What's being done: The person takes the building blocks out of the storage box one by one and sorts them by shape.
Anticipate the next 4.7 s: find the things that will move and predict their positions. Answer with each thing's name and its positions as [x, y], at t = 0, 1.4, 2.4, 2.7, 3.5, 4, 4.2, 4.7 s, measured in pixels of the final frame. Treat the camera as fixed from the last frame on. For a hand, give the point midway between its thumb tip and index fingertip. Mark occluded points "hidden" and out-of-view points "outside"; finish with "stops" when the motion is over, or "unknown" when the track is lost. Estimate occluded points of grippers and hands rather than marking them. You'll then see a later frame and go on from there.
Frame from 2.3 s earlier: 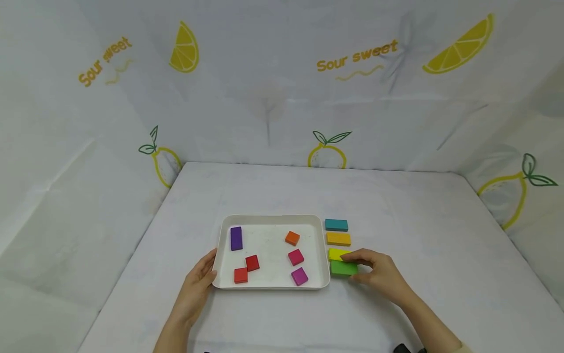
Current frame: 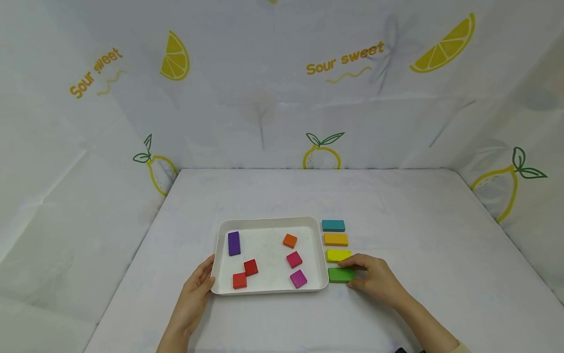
right hand: [350, 277] [340, 266] [249, 246] [243, 241] [237, 242] stops

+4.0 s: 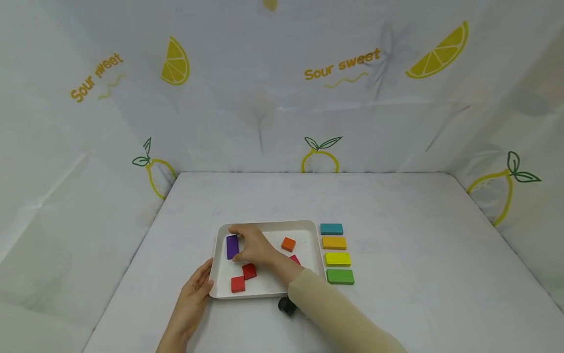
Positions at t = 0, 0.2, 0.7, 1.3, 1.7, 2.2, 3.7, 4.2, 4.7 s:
purple rectangular block: [233, 247] [233, 247] [232, 247] [235, 241] [263, 222] [310, 227] [355, 283] [351, 288] [347, 295]
right hand: [236, 246] [235, 245] [236, 245] [240, 239] [270, 221] [319, 227] [363, 282] [361, 287] [358, 294]

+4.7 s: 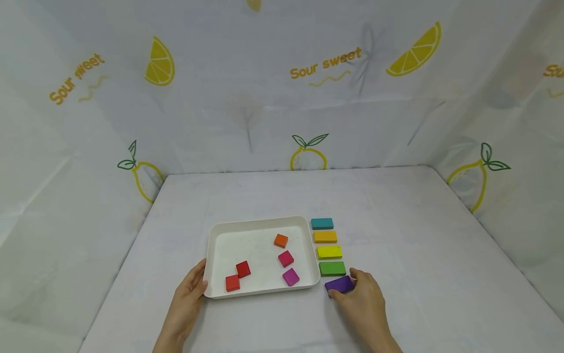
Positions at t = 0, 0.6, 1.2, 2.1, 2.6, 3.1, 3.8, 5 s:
right hand: [349, 284] [362, 275] [356, 283] [350, 286] [347, 281] [318, 247] [286, 232] [283, 238]

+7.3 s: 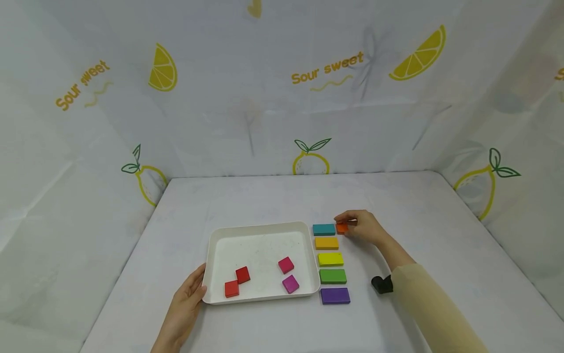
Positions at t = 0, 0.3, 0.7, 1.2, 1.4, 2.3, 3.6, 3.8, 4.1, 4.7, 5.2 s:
deep pink square block: [285, 265] [285, 265] [285, 265] [285, 265] [285, 265] [285, 265] [275, 267] [275, 266] [299, 242] [350, 236] [347, 243]
right hand: [348, 227] [348, 228] [347, 224] [320, 236] [307, 249] [290, 264] [275, 268] [276, 264] [301, 243] [353, 235] [350, 241]

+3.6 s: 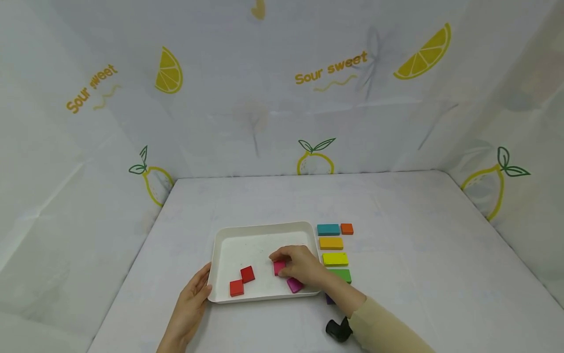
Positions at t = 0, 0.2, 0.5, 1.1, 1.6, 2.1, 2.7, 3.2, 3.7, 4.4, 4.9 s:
deep pink square block: [279, 267] [280, 266] [303, 242] [355, 236] [352, 243] stops
right hand: [279, 268] [280, 264] [305, 243] [357, 235] [354, 241] [355, 242] [355, 241] [334, 247] [300, 269] [295, 288] [287, 288]

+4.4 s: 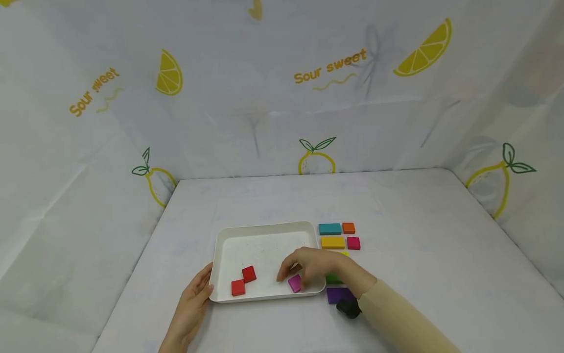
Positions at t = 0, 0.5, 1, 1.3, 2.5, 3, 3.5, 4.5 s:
magenta square block: [295, 283] [287, 282] [286, 277] [303, 255] [358, 255] [357, 258] stops
right hand: [296, 288] [288, 288] [287, 282] [306, 259] [365, 256] [363, 258] [360, 252] [326, 253]

